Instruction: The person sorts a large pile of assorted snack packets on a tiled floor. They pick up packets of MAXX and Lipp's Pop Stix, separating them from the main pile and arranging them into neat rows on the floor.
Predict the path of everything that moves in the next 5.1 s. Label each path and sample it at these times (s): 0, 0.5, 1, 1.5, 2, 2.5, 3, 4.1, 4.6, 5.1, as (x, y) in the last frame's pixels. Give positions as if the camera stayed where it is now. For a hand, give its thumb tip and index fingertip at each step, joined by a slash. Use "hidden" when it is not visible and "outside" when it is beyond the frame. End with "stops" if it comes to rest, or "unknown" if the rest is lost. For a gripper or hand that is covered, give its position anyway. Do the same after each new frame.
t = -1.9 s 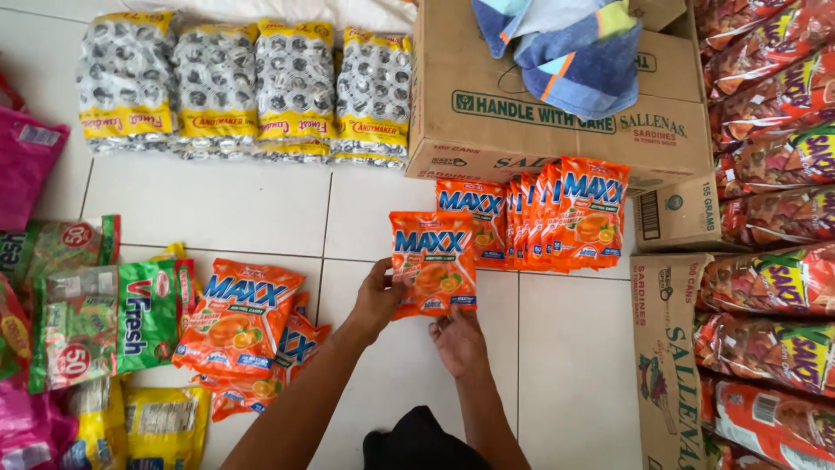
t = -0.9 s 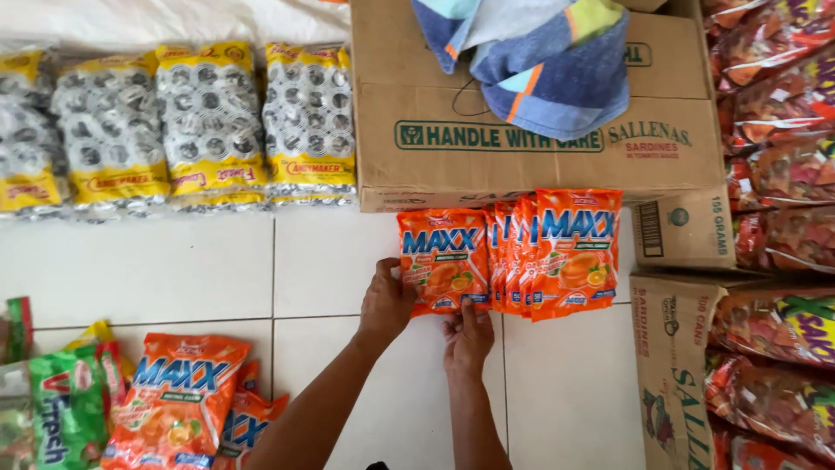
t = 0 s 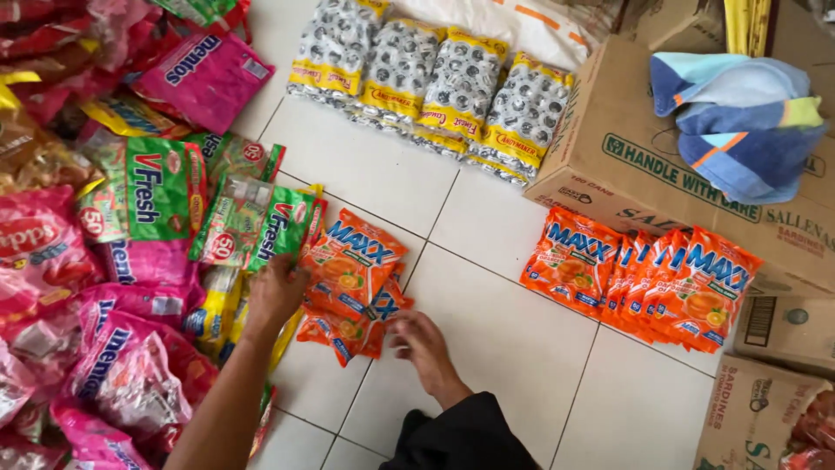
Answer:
orange MAXX candy packet: (350, 262) (352, 275) (438, 279) (557, 266) (583, 258) (579, 261) (582, 249) (582, 249) (582, 249) hidden
orange MAXX candy packet: (369, 317) (369, 317) (369, 317) (369, 317) (369, 317) (369, 317) (369, 317) (417, 298) (538, 280) (587, 265)
left hand: (305, 268)/(289, 256) (320, 291)/(311, 277) (411, 299)/(410, 280) (522, 281)/(527, 255) (555, 266)/(561, 239) (552, 270)/(554, 240) (359, 259)/(357, 241) (390, 324)/(388, 299) (522, 291)/(519, 259) (584, 265)/(575, 234)
right hand: (407, 321)/(404, 314) (373, 308)/(363, 308) (458, 320)/(459, 309) (565, 303)/(573, 293) (596, 289)/(599, 286) (592, 291)/(594, 295) (486, 296)/(488, 296) (443, 345)/(439, 310) (557, 337)/(561, 311) (618, 299)/(612, 294)

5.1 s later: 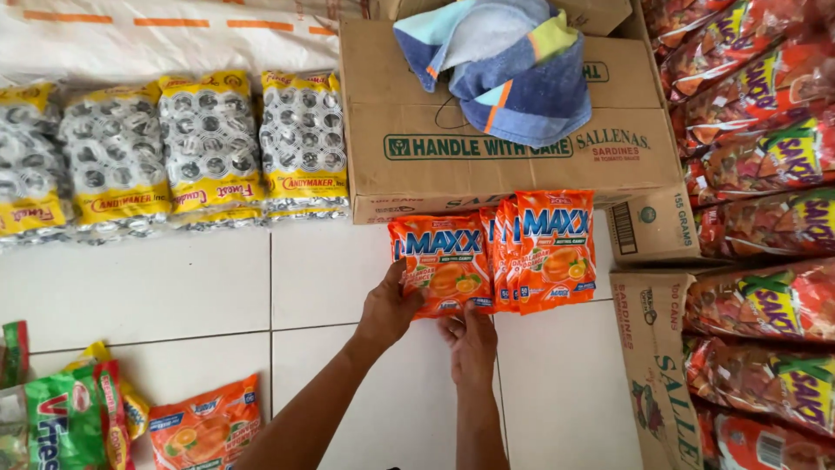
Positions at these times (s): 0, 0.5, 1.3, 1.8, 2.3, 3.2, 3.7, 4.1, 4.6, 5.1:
orange MAXX candy packet: (446, 265) (445, 266) (437, 250) (437, 250) (437, 250) (437, 250) hidden hidden hidden hidden
orange MAXX candy packet: (209, 428) (209, 428) (209, 428) outside outside (358, 354) (436, 247) (427, 249) (400, 245) (400, 245)
left hand: (421, 292)/(403, 260) (425, 299)/(393, 260) outside/(99, 458) outside outside (309, 407)/(306, 374) (400, 279)/(395, 253) (396, 280)/(389, 254) (210, 450)/(213, 423) outside
right hand: (471, 306)/(466, 301) (466, 305)/(467, 305) (268, 440)/(271, 423) outside/(240, 431) outside (411, 384)/(405, 350) (479, 295)/(475, 289) (476, 294)/(470, 294) (385, 328)/(383, 331) (180, 455)/(182, 449)

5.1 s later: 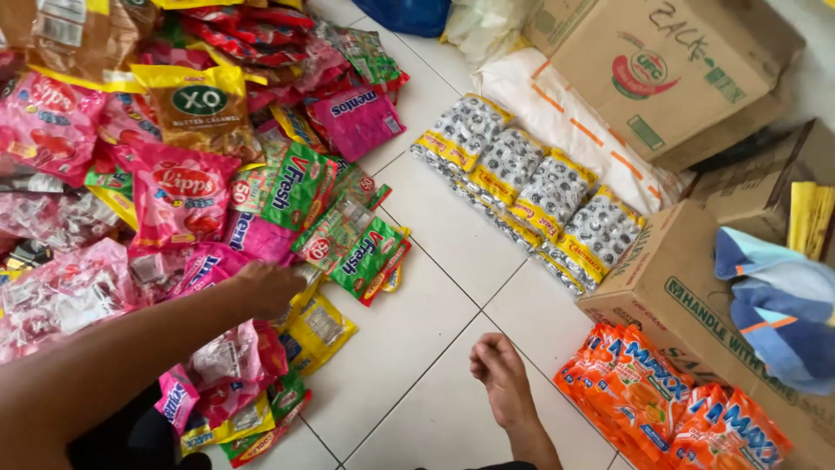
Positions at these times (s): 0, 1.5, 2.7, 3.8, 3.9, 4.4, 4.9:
pink Lipps Pop Stix packet: (180, 196) (202, 170) (260, 184) (252, 171) (237, 169) (154, 175) outside
left hand: (285, 303)/(296, 291) (159, 180)/(137, 173) (228, 199)/(241, 178) (222, 209)/(234, 190) (216, 210)/(225, 186) (153, 220)/(166, 205) outside
right hand: (484, 346)/(484, 344) (224, 277)/(238, 264) (242, 211)/(256, 182) (248, 204)/(260, 183) (231, 200)/(245, 177) (161, 205)/(164, 173) outside/(3, 207)

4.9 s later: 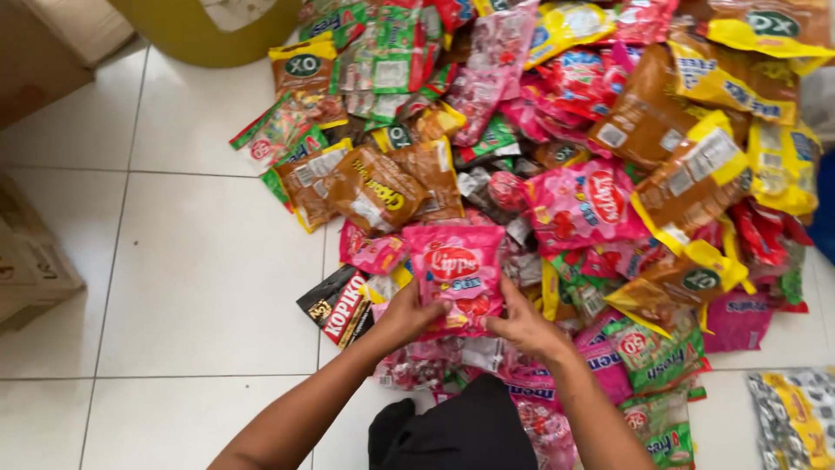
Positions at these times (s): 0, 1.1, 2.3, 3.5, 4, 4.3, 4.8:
pink Lipps Pop Stix packet: (455, 275) (228, 391) (174, 445) (196, 412) stops
pink Lipps Pop Stix packet: (370, 249) (370, 249) (370, 249) (415, 242) (419, 293) (395, 324) (344, 380)
left hand: (450, 306)/(439, 284) (280, 404)/(246, 401) (289, 421)/(246, 414) (418, 265)/(421, 269) (408, 321)/(406, 305) (373, 360)/(366, 336) (287, 398)/(320, 376)
right hand: (483, 320)/(492, 265) (281, 357)/(242, 340) (274, 410)/(233, 399) (413, 316)/(409, 310) (445, 268)/(438, 274) (419, 322)/(411, 307) (381, 363)/(370, 347)

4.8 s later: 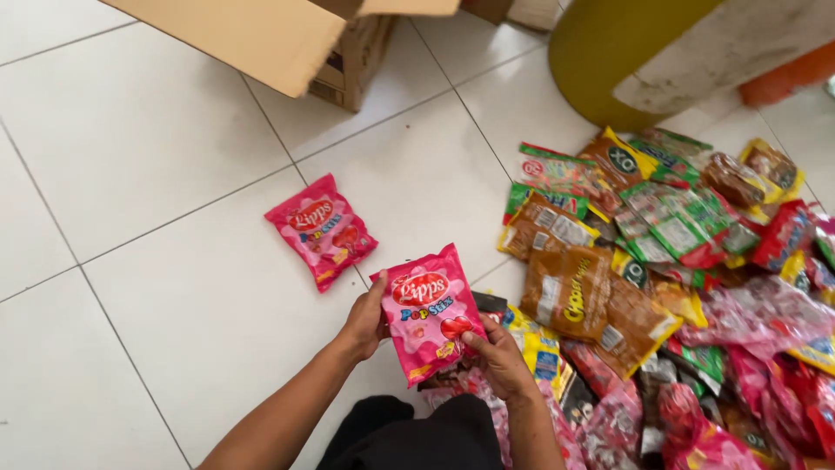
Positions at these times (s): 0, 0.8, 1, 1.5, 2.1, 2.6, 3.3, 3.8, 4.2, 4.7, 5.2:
pink Lipps Pop Stix packet: (431, 312) (322, 267) (306, 264) (306, 259) (245, 214) (329, 174) (326, 183) stops
pink Lipps Pop Stix packet: (535, 420) (535, 420) (535, 420) (535, 420) (535, 420) (535, 420) (577, 390) (583, 383) (592, 353) (536, 362) (418, 329)
left hand: (383, 276)/(406, 288) (320, 306)/(313, 290) (305, 301)/(294, 289) (299, 296)/(283, 282) (256, 255)/(232, 232) (353, 225)/(331, 195) (543, 356)/(561, 344) (546, 343)/(546, 327) (557, 356)/(560, 342) (510, 367)/(515, 361) (388, 358)/(378, 334)
right hand: (465, 333)/(460, 313) (369, 292)/(366, 261) (353, 286)/(350, 256) (345, 292)/(352, 257) (337, 288)/(334, 252) (602, 355)/(599, 339) (537, 399)/(581, 349) (611, 380)/(611, 368) (647, 383)/(632, 363) (542, 388)/(544, 342) (439, 342)/(431, 328)

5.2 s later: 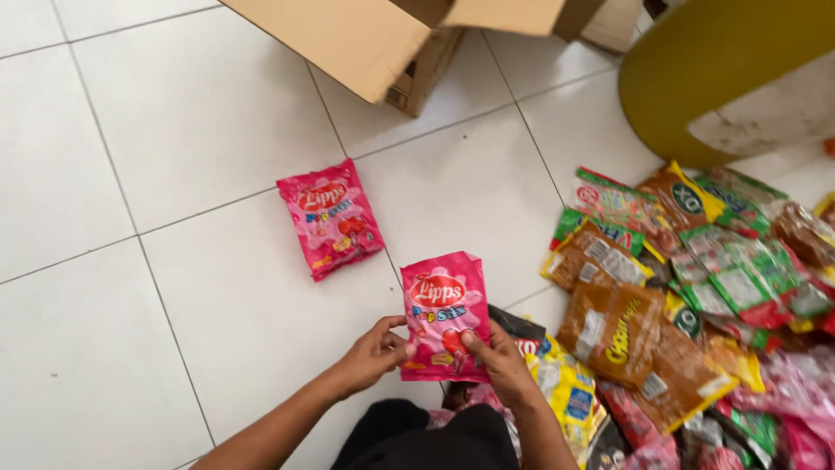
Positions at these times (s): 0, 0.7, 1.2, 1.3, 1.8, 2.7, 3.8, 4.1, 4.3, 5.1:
pink Lipps Pop Stix packet: (445, 317) (318, 222) (318, 211) (322, 211) (336, 224) stops
pink Lipps Pop Stix packet: (515, 382) (515, 382) (515, 382) (515, 382) (515, 382) (525, 332) (483, 328) (479, 334) (477, 307) (445, 266)
left hand: (410, 342)/(403, 316) (307, 255)/(296, 233) (312, 249)/(303, 226) (315, 252)/(307, 228) (377, 245)/(376, 226) (503, 355)/(515, 320) (470, 304)/(432, 252) (469, 292)/(467, 292) (472, 265)/(465, 268) (417, 310)/(415, 302)
right hand: (465, 333)/(459, 317) (358, 249)/(365, 211) (367, 246)/(363, 214) (372, 253)/(370, 222) (534, 312)/(532, 296) (556, 335)/(554, 339) (513, 370)/(512, 346) (507, 372)/(505, 349) (506, 353)/(505, 335) (475, 301)/(475, 284)

